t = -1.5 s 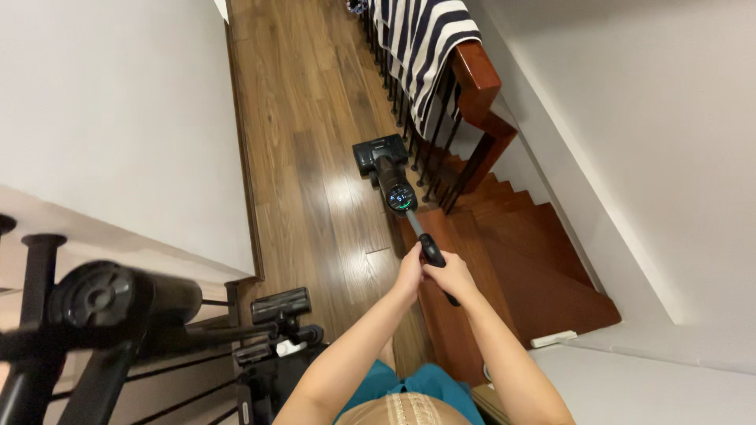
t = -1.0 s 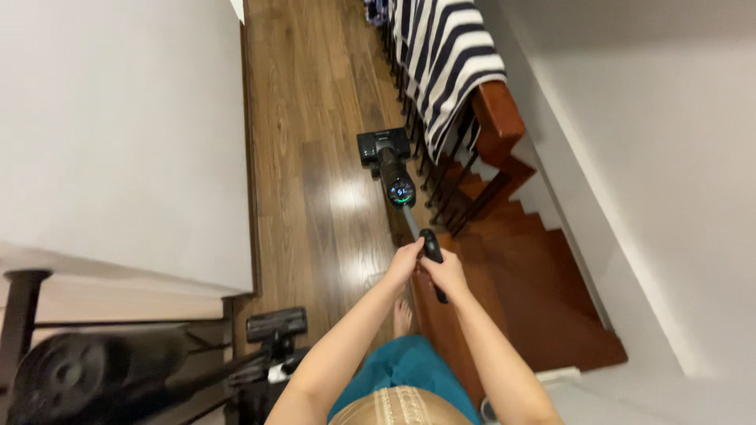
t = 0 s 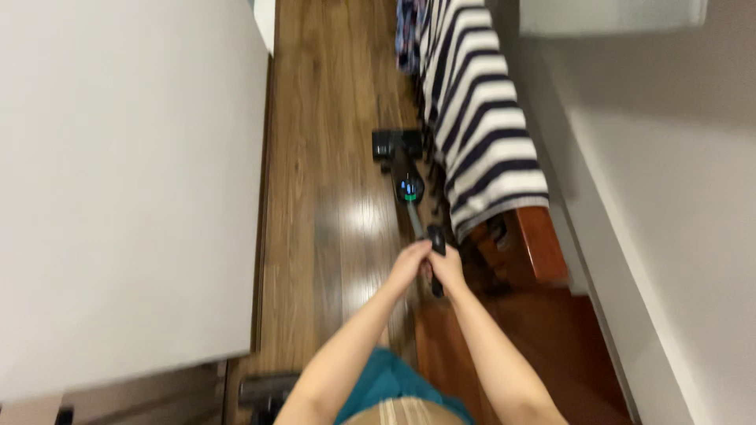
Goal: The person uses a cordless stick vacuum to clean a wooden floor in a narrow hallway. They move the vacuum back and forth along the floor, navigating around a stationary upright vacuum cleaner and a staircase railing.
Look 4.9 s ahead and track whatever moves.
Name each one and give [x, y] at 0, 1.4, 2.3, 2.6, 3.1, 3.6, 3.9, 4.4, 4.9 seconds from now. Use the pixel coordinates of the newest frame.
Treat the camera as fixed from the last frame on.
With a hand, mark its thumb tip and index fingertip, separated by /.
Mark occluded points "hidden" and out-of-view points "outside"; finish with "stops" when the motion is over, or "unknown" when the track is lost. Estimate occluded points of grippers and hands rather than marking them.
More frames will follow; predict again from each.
black cordless vacuum with round lit display: [409, 188] [414, 53] [416, 57] [421, 75] [424, 75] [423, 39] [417, 28] [417, 27] [418, 43]
left hand: [427, 246]/[437, 246] [436, 100]/[431, 99] [428, 98]/[434, 104] [440, 104]/[442, 116] [448, 98]/[447, 109] [445, 65]/[438, 72] [441, 57]/[431, 61] [437, 61]/[428, 63] [438, 76]/[430, 78]
right hand: [426, 247]/[426, 253] [425, 99]/[426, 103] [425, 105]/[427, 110] [433, 120]/[434, 124] [440, 115]/[439, 118] [433, 76]/[434, 81] [425, 61]/[425, 64] [422, 64]/[422, 67] [423, 87]/[423, 89]

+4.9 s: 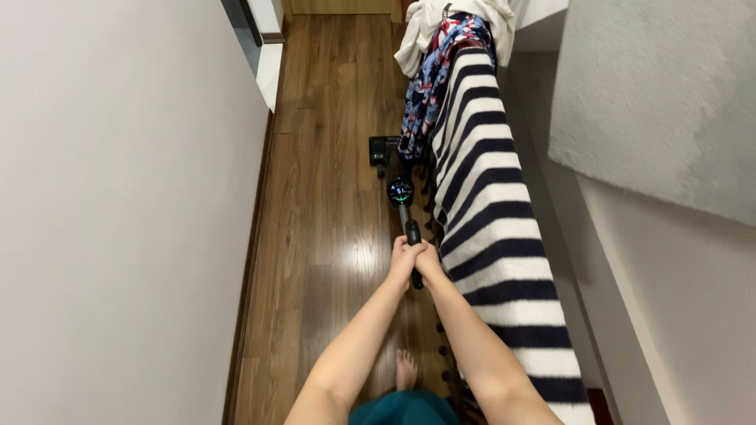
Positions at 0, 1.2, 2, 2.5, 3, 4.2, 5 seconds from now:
black cordless vacuum with round lit display: [400, 191] [383, 356] outside outside outside outside outside
left hand: [423, 243]/[414, 238] outside outside outside outside outside outside
right hand: [405, 247]/[406, 245] outside outside outside outside outside outside

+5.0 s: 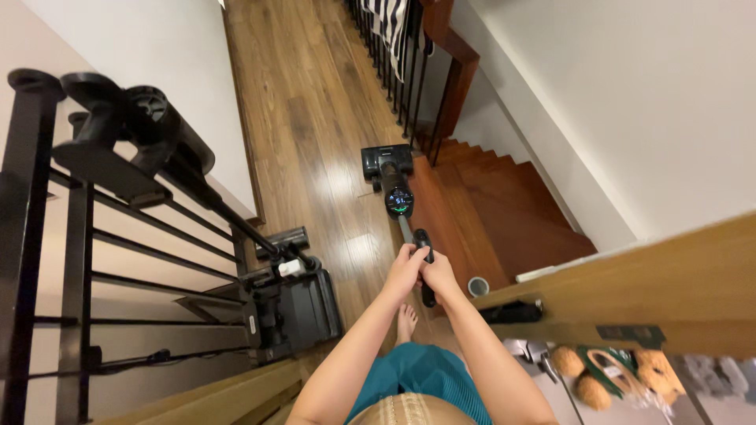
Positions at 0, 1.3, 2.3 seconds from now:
black cordless vacuum with round lit display: [399, 201] [453, 371] [398, 284]
left hand: [425, 247]/[423, 252] [494, 408]/[485, 413] [444, 332]/[431, 327]
right hand: [415, 258]/[412, 260] outside [427, 333]/[428, 336]

